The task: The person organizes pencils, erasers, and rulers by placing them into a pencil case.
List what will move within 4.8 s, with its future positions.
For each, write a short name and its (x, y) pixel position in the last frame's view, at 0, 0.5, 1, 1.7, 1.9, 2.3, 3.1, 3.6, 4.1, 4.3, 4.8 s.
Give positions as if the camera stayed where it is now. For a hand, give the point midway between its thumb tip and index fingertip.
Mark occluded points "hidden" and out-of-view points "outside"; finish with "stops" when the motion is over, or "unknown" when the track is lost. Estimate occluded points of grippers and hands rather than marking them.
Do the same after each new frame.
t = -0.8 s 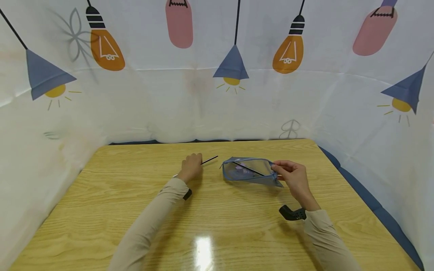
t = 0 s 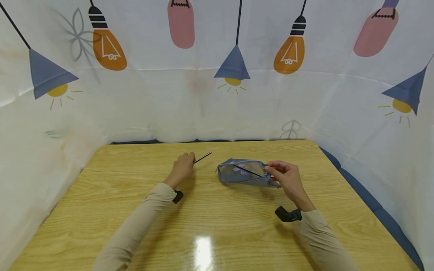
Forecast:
black pencil: (200, 159) (200, 157) (203, 156) (205, 153) (206, 152) (208, 151) (212, 151) (212, 150) (214, 151) (216, 153) (220, 158)
left hand: (193, 164) (193, 163) (196, 162) (200, 160) (201, 158) (205, 156) (210, 154) (213, 153) (215, 153) (217, 155) (222, 161)

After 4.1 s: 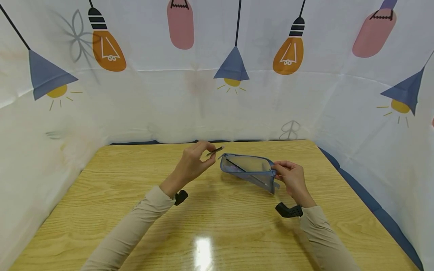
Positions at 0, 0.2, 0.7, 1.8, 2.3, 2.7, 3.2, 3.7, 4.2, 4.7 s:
black pencil: (214, 152) (215, 154) (219, 159) (229, 169) (232, 170) (236, 174) (242, 172) (248, 173) (251, 174) (252, 173)
left hand: (215, 154) (216, 156) (222, 161) (231, 174) (233, 174) (235, 174) (242, 172) (247, 173) stops

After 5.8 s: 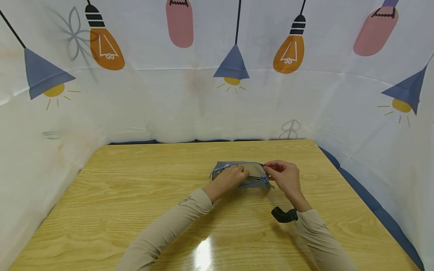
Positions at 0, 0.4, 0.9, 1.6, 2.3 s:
black pencil: (250, 177) (250, 177) (250, 177) (246, 175) (239, 168)
left hand: (246, 177) (246, 178) (247, 178) (243, 175) (225, 177)
right hand: (267, 168) (265, 167) (264, 168) (262, 167) (257, 169)

